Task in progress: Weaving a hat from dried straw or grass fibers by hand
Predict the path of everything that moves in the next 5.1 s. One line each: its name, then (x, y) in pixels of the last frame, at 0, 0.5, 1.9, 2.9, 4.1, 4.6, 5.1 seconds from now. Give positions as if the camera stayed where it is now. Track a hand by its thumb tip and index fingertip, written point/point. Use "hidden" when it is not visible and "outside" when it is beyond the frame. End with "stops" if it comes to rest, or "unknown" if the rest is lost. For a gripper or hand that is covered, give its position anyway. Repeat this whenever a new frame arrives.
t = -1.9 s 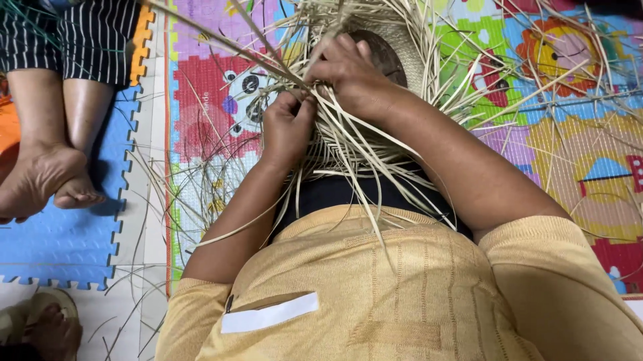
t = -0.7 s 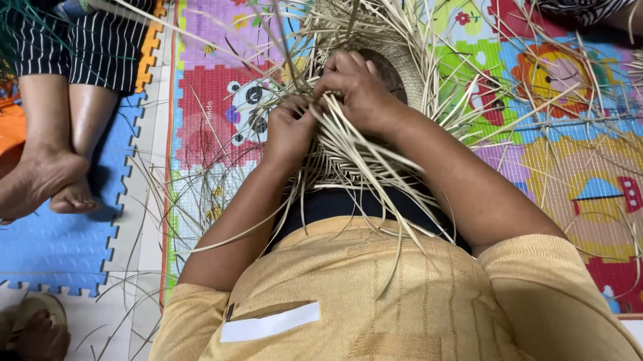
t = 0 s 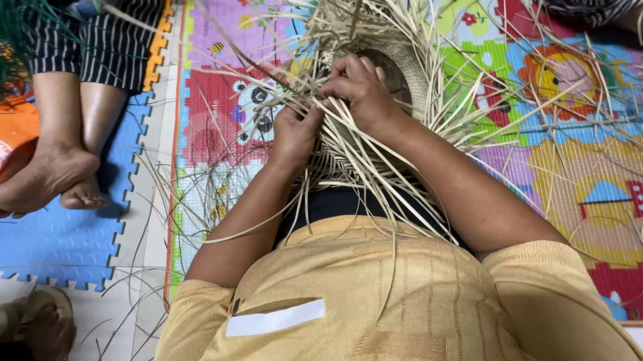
left hand: (327, 103)/(326, 97) (328, 101)/(327, 108) (325, 102)/(322, 100) (327, 99)/(329, 102) (331, 94)/(320, 115) (333, 96)/(336, 94) (332, 94)/(334, 91)
right hand: (339, 95)/(323, 93) (330, 116)/(331, 117) (327, 104)/(324, 92) (331, 112)/(325, 109) (341, 109)/(337, 104) (314, 85)/(311, 72) (336, 98)/(330, 92)

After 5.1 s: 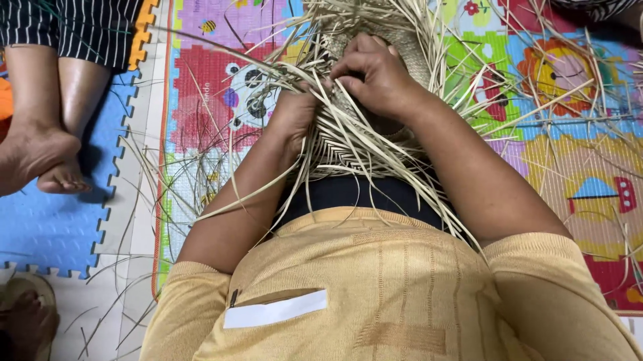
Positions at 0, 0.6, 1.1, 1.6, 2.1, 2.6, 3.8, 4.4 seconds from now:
right hand: (337, 85)/(331, 78) (331, 78)/(330, 74) (345, 99)/(341, 92) (303, 26)/(298, 17) (361, 76)/(351, 73) (344, 75)/(335, 70) (357, 85)/(349, 84) (363, 151)/(351, 156)

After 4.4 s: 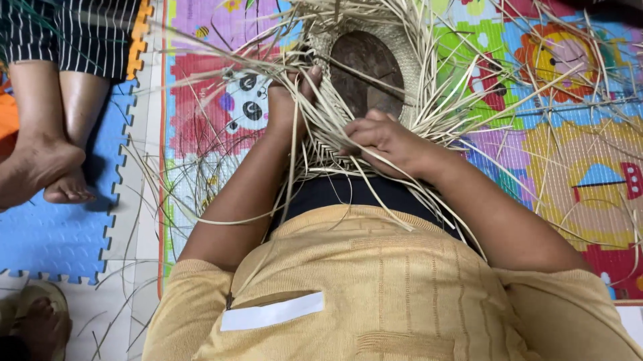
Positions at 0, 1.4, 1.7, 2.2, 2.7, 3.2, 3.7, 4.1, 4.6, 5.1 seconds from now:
partly woven straw hat on a wooden form: (366, 78) (360, 82) (360, 81) (366, 81) (362, 78) (343, 72) (332, 84) (332, 99) (357, 88) (352, 86)
left hand: (319, 72)/(318, 78) (304, 104)/(303, 114) (309, 107)/(306, 117) (320, 97)/(318, 109) (322, 79)/(320, 81) (297, 95)/(296, 91) (280, 141)/(277, 123) (266, 139)/(267, 120) (281, 134)/(285, 119) (301, 150)/(302, 128)
right hand: (352, 153)/(341, 158) (393, 146)/(393, 150) (346, 145)/(356, 97) (347, 147)/(356, 100) (345, 152)/(350, 103) (342, 158)/(333, 115) (339, 172)/(317, 141) (339, 189)/(320, 157) (350, 175)/(334, 147) (353, 173)/(334, 145)

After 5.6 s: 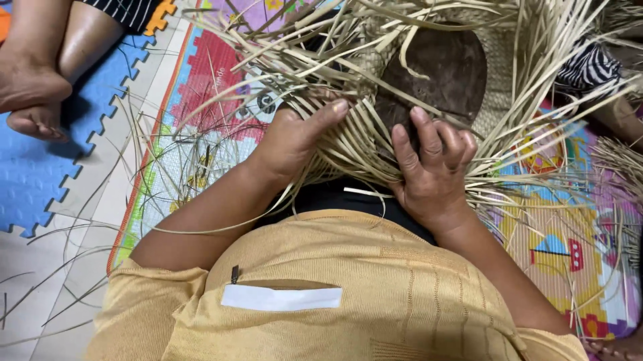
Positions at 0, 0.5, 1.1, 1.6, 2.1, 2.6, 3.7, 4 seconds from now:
partly woven straw hat on a wooden form: (430, 84) (429, 82) (419, 87) (426, 91) (428, 95) (427, 100) (413, 98) (399, 96)
left hand: (346, 112)/(350, 106) (350, 111)/(352, 107) (329, 131)/(337, 126) (342, 133)/(348, 130) (343, 130)/(349, 128) (347, 123)/(350, 122) (348, 112)/(339, 118) (348, 112)/(335, 111)
right hand: (388, 157)/(393, 124) (386, 154)/(394, 120) (392, 244)/(372, 147) (366, 160)/(383, 130) (368, 147)/(383, 138) (404, 176)/(394, 142) (498, 246)/(494, 249) (493, 254)/(493, 250)

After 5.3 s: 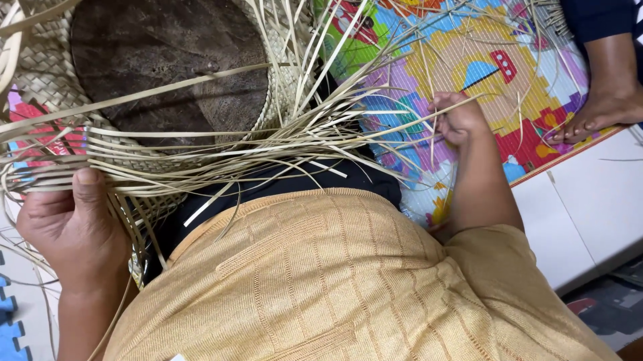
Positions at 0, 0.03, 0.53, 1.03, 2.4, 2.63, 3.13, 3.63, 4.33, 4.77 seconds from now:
partly woven straw hat on a wooden form: (171, 72) (171, 72) (166, 73) (158, 75) stops
single dried straw strip: (434, 122) (434, 118) (475, 53) (79, 125) (95, 184) (97, 176) (97, 185) (14, 297) (32, 165) (46, 290)
left hand: (84, 168)/(104, 192) (83, 169)/(103, 194) (93, 191)/(101, 198) unknown
right hand: (433, 102)/(431, 92) (436, 99)/(436, 91) outside (199, 64)/(158, 35) (111, 128)/(110, 129) (110, 109)/(109, 115) (138, 62)/(142, 72) (99, 196)/(103, 214) (94, 82)/(102, 79) (81, 236)/(43, 234)

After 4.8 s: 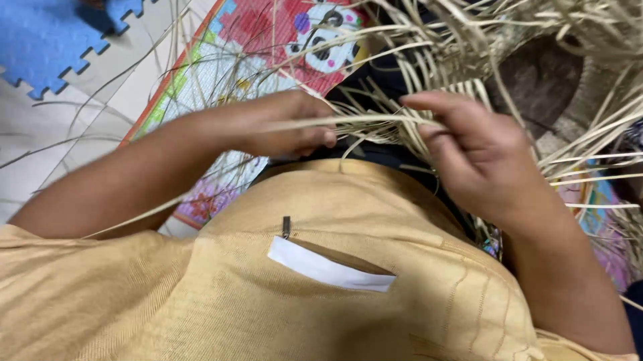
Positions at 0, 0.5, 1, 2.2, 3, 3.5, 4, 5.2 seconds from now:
single dried straw strip: (342, 119) (259, 94) (236, 65) (320, 140) (350, 112) (360, 147) (403, 140) (389, 97)
left hand: (332, 140)/(326, 147) (174, 79)/(177, 95) outside/(115, 17) (314, 107)/(296, 109) (331, 142)/(337, 120) (351, 153)/(347, 150) (353, 139)/(349, 145) (212, 38)/(218, 47)
right hand: (424, 129)/(411, 102) (358, 127)/(356, 125) (363, 118)/(355, 119) (349, 113)/(361, 118) (329, 160)/(335, 146) (367, 158)/(375, 160) (448, 146)/(444, 144) (481, 85)/(487, 82)

